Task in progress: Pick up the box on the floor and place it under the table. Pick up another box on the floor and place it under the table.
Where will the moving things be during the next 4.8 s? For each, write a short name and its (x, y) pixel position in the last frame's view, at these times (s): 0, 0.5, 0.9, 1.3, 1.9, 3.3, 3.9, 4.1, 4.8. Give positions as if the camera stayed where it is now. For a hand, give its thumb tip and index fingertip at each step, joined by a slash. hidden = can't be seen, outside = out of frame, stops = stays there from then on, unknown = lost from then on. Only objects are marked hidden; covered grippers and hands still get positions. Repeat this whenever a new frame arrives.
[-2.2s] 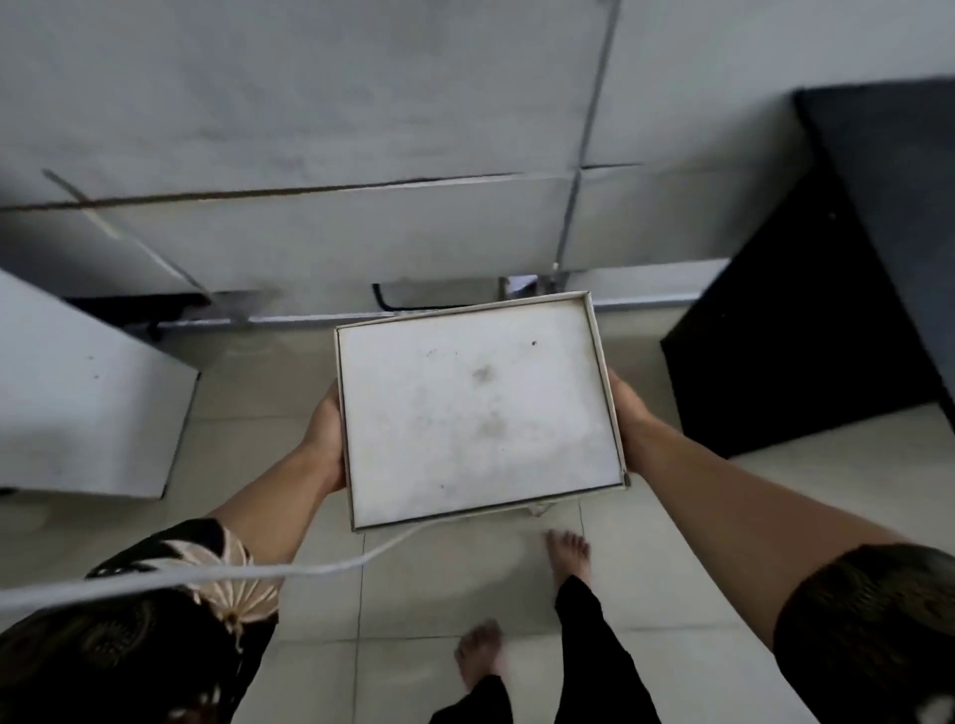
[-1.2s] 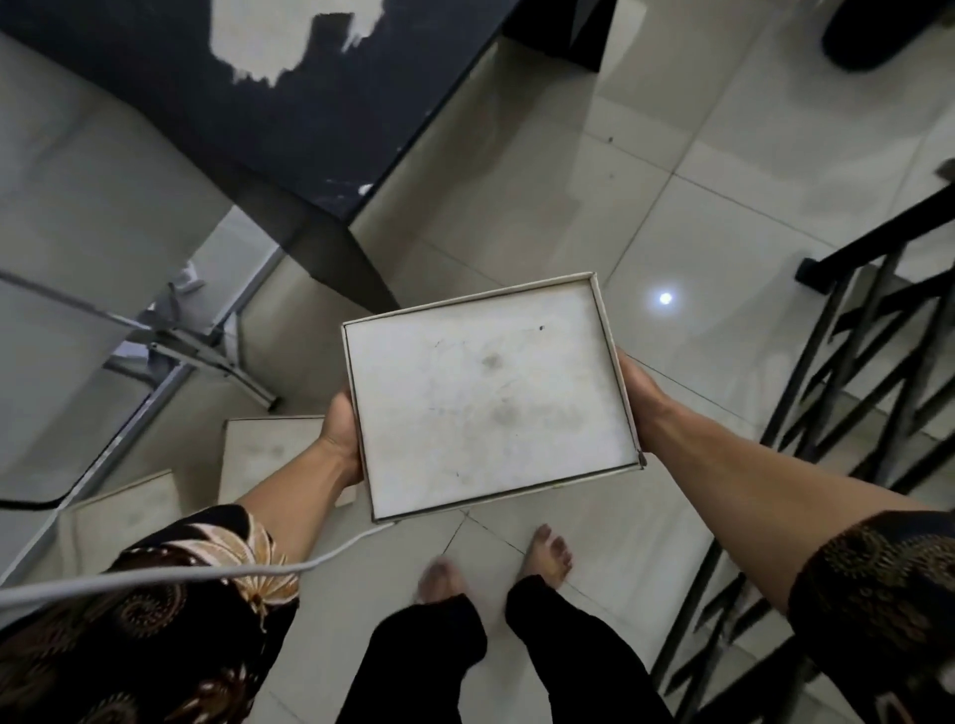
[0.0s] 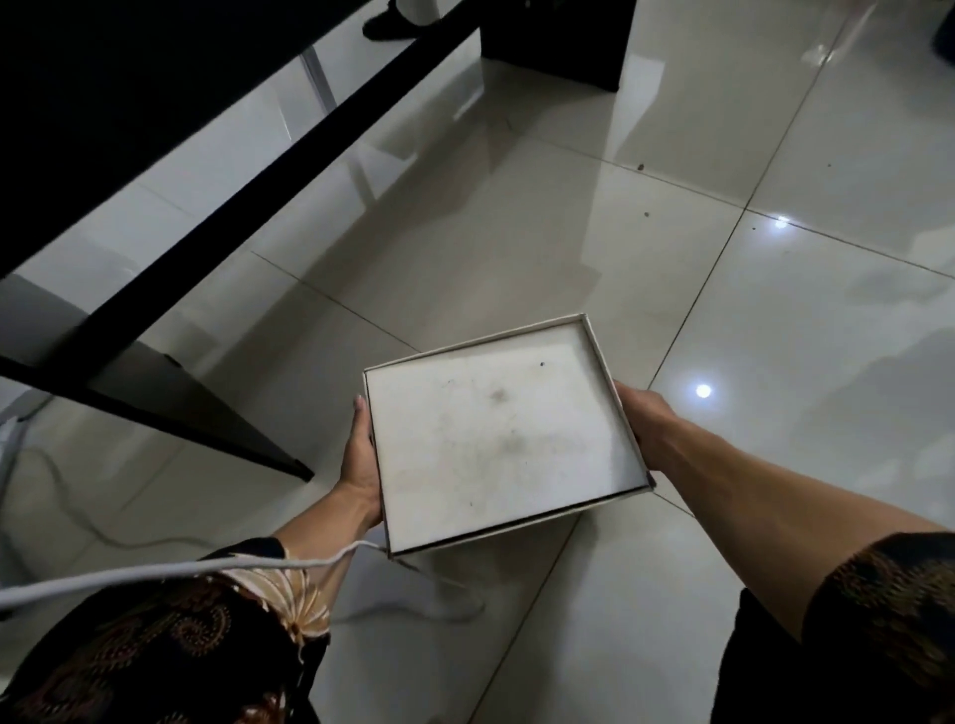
white cardboard box: (504, 434) (491, 447) (492, 447) (477, 408) (426, 344) (299, 357) (260, 350) (254, 345) (211, 303)
left hand: (360, 396)/(424, 404) (403, 392)/(346, 375) (467, 395)/(445, 341) (448, 390)/(423, 326) (417, 373)/(344, 343) (347, 423)/(274, 370) (296, 430)/(251, 370) (281, 425)/(251, 370) (445, 354)/(408, 305)
right hand: (590, 375)/(593, 411) (561, 395)/(601, 401) (529, 441)/(586, 480) (528, 385)/(577, 410) (455, 297)/(490, 293) (345, 365)/(399, 347) (314, 357)/(374, 316) (310, 353)/(366, 309) (455, 324)/(528, 271)

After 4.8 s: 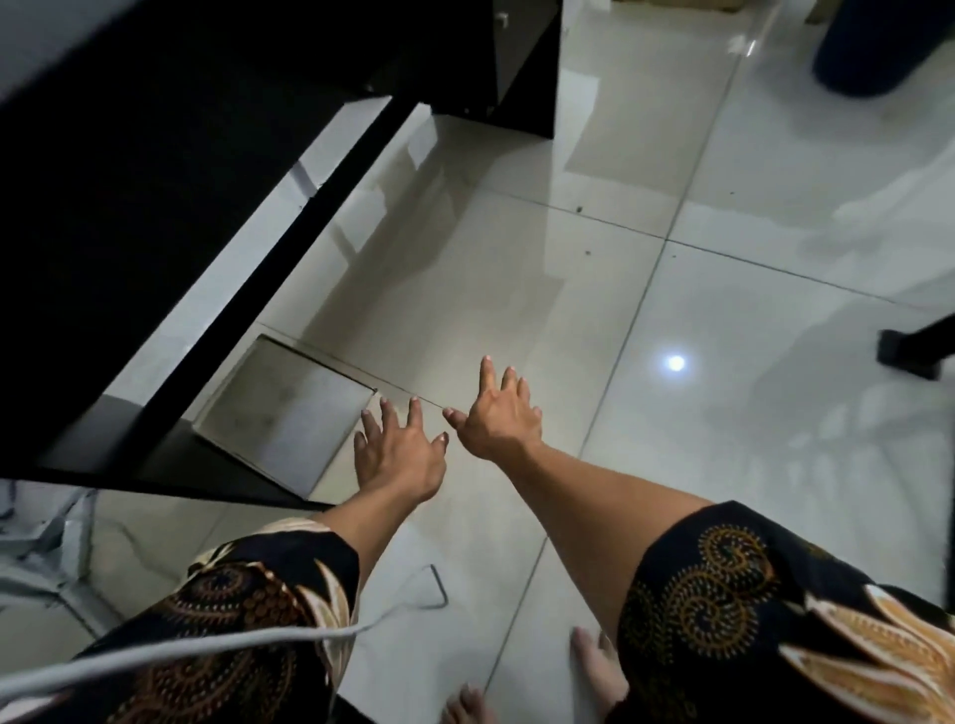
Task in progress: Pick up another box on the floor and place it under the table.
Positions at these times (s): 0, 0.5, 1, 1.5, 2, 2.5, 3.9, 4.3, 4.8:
left hand: (441, 428)/(410, 392) (339, 485)/(257, 408) unknown
right hand: (445, 403)/(492, 353) (339, 443)/(435, 293) unknown

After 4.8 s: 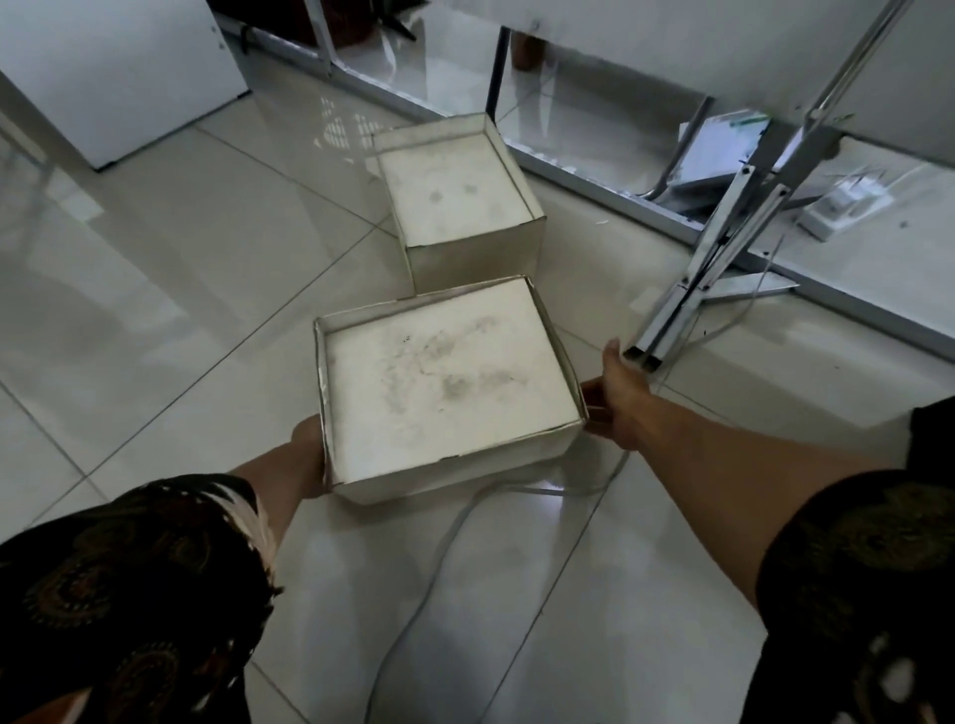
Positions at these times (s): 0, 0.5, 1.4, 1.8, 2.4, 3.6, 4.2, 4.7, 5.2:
white cardboard box with smudges: (445, 382) (445, 378) hidden hidden hidden outside outside outside outside
left hand: (349, 418)/(370, 430) (329, 397)/(350, 411) unknown
right hand: (611, 341)/(577, 394) (567, 373)/(538, 385) unknown

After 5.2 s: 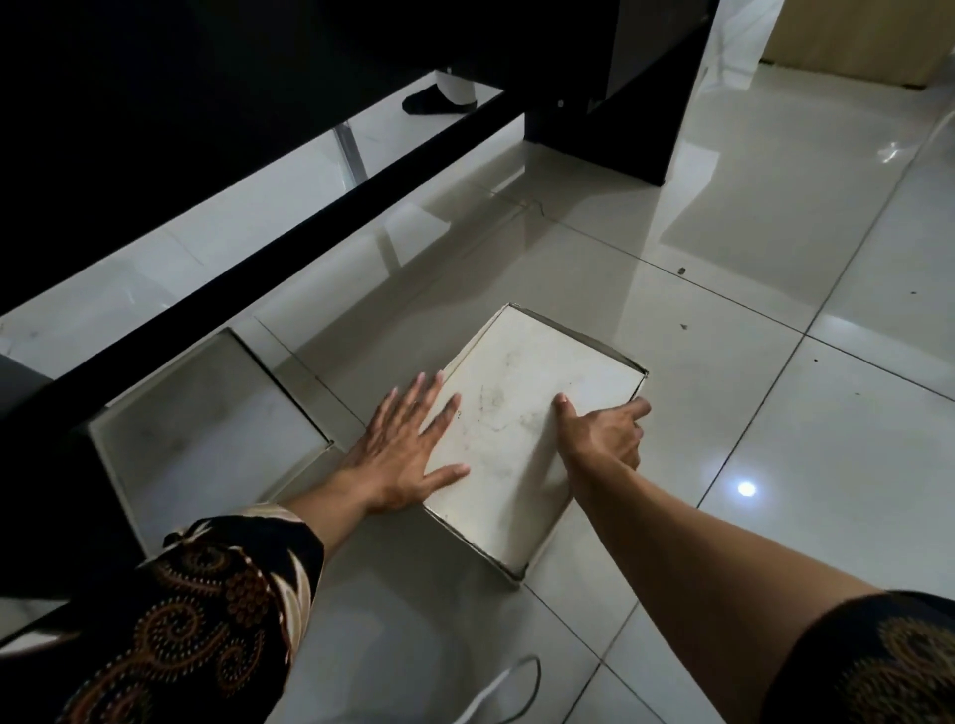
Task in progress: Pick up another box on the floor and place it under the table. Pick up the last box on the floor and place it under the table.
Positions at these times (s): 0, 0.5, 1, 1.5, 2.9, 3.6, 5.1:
white cardboard box with smudges: (522, 433) (464, 390) (391, 361) (351, 352) (263, 169) hidden hidden
left hand: (466, 463)/(455, 388) (465, 491)/(463, 415) (453, 428)/(407, 384) (357, 436)/(298, 392) (468, 374)/(392, 276) unknown
right hand: (562, 395)/(625, 408) (483, 371)/(539, 343) (455, 398)/(497, 381) (392, 373)/(466, 323) (480, 336)/(639, 216) unknown

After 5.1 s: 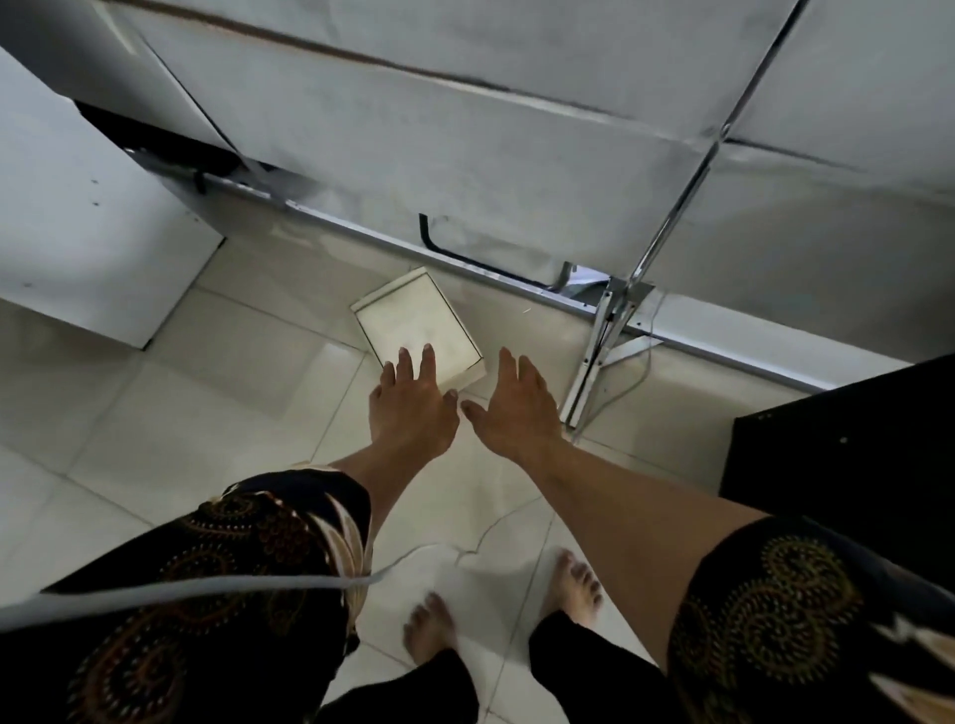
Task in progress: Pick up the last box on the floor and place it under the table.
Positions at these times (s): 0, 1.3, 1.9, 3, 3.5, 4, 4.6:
white cardboard box with raised rim: (418, 328) (438, 397) (435, 398) (425, 398) (493, 479) (609, 623) outside
left hand: (451, 387)/(422, 340) (384, 361)/(371, 361) (374, 412)/(381, 424) (307, 373)/(329, 388) (425, 568)/(421, 550) (442, 624)/(437, 613) outside
right hand: (465, 399)/(510, 346) (495, 389)/(504, 363) (498, 391)/(494, 398) (542, 401)/(508, 402) (616, 530)/(584, 518) outside outside

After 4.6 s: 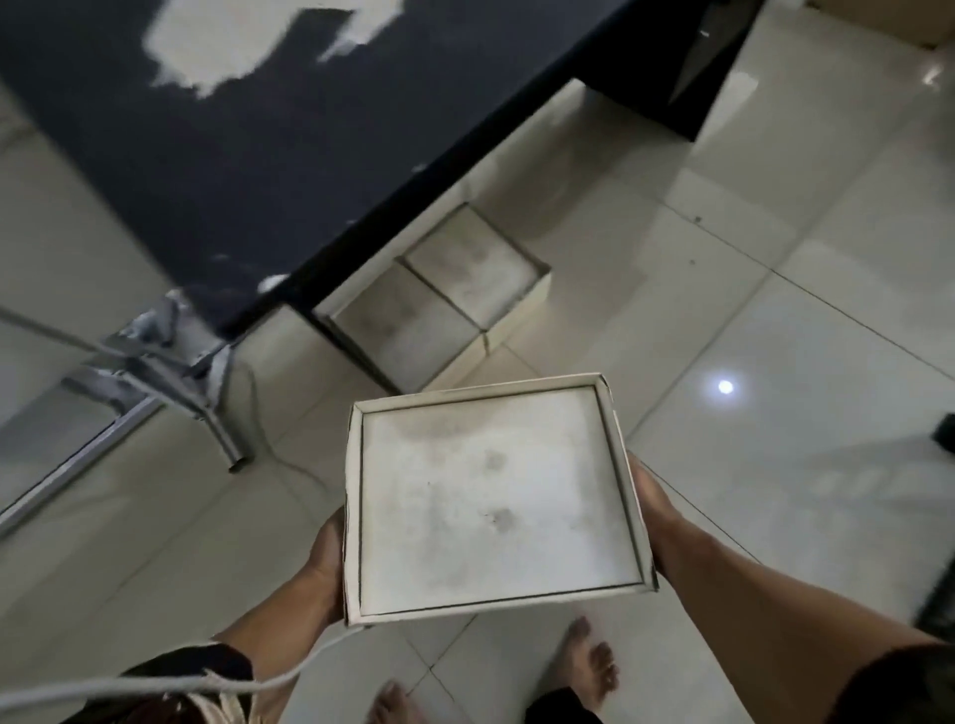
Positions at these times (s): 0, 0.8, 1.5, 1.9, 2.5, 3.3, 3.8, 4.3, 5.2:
white cardboard box with raised rim: (495, 500) (669, 296) (646, 282) (650, 284) (649, 275) (629, 249) (590, 220) (559, 217) (563, 211)
left hand: (564, 557)/(578, 583) (571, 291)/(603, 301) (576, 271)/(600, 280) (594, 257)/(571, 244) (608, 246)/(611, 218) (619, 298)/(615, 252) (622, 256)/(589, 234) (562, 271)/(524, 244) (567, 254)/(541, 236)
right hand: (600, 445)/(579, 467) (745, 275)/(726, 296) (700, 253)/(693, 272) (711, 252)/(703, 278) (702, 279)/(734, 285) (640, 242)/(680, 225) (611, 238)/(639, 220) (570, 241)/(625, 211) (570, 242)/(608, 213)

